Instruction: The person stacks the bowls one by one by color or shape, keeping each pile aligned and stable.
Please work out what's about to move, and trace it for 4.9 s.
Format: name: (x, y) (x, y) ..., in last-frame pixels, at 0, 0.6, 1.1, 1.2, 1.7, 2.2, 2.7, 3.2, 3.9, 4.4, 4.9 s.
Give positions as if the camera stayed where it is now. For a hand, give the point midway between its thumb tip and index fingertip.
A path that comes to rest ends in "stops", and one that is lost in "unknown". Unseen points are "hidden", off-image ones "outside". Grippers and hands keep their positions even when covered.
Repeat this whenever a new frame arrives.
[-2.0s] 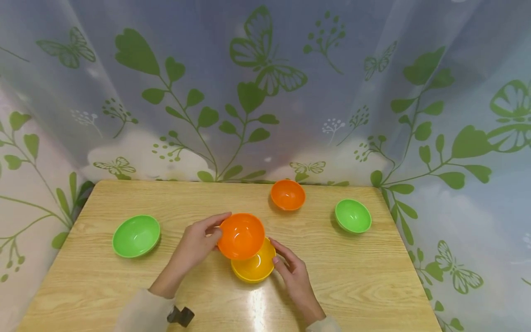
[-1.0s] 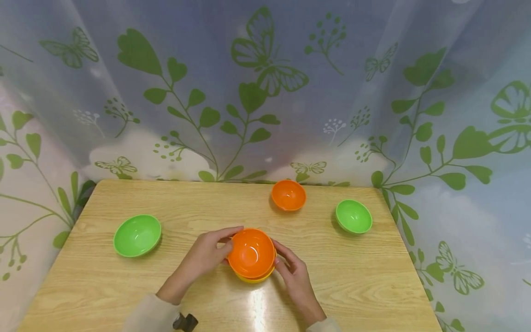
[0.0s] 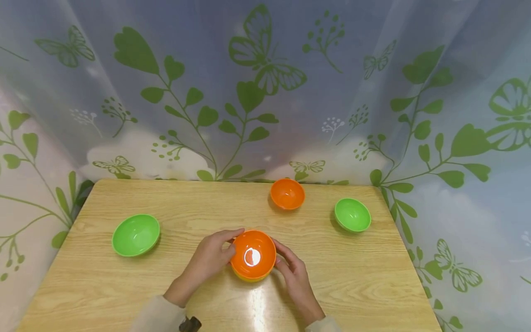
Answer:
right hand: (273, 243) (273, 243) (273, 244) (274, 244) (274, 244) (277, 241) (286, 230) (292, 219) (299, 208) (300, 199) (297, 196)

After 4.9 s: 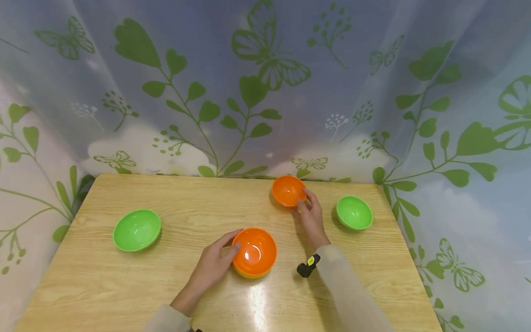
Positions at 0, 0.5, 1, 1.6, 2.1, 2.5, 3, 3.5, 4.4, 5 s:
orange plastic bowl: (289, 191) (289, 191) (286, 198) (282, 201) (281, 203) (278, 206) (273, 215) (266, 230) (262, 244) (262, 246)
right hand: (299, 193) (298, 193) (297, 197) (295, 199) (293, 199) (291, 201) (287, 206) (279, 216) (273, 226) (274, 228)

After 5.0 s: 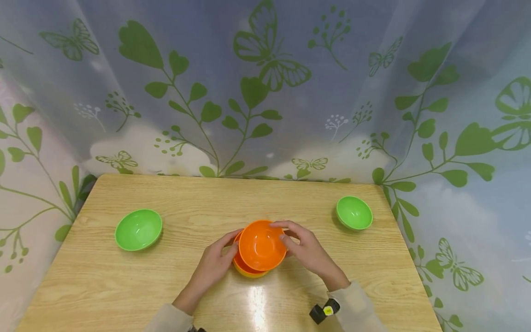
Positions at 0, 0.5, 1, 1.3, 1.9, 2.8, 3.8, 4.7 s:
left hand: (243, 233) (243, 232) (241, 231) (240, 230) (241, 229) (242, 228) (241, 229) (231, 227)

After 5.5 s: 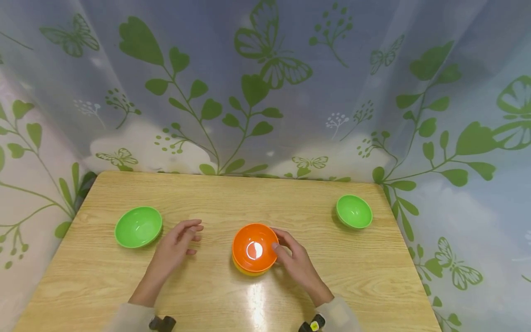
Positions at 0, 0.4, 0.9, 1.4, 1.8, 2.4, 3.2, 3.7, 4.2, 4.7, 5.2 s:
green plastic bowl: (139, 227) (139, 227) (139, 227) (139, 227) (139, 227) (139, 227) (138, 227) (140, 227) (149, 229) (162, 229) (173, 228)
left hand: (202, 220) (183, 216) (162, 213) (136, 212) (124, 217) (125, 219) (129, 222) (131, 220) (140, 221) (153, 218) (165, 214)

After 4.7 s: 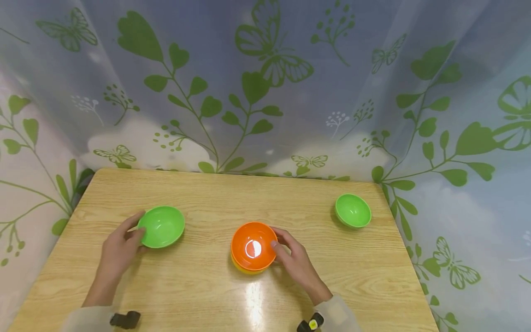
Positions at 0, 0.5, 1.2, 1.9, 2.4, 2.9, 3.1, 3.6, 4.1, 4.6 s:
green plastic bowl: (161, 227) (172, 226) (193, 225) (214, 228) (227, 235) (237, 239) (241, 239) (249, 244) (252, 244) (255, 244)
left hand: (151, 216) (163, 212) (182, 209) (204, 210) (216, 216) (226, 219) (230, 220) (238, 223) stops

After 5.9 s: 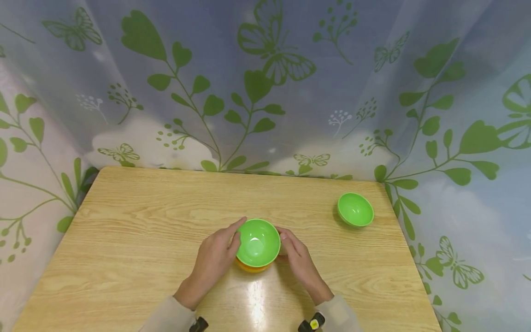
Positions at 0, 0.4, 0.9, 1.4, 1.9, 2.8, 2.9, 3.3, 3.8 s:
right hand: (276, 227) (276, 227) (281, 228) (298, 226) (321, 220) (356, 218) (357, 218) (365, 219) (373, 219)

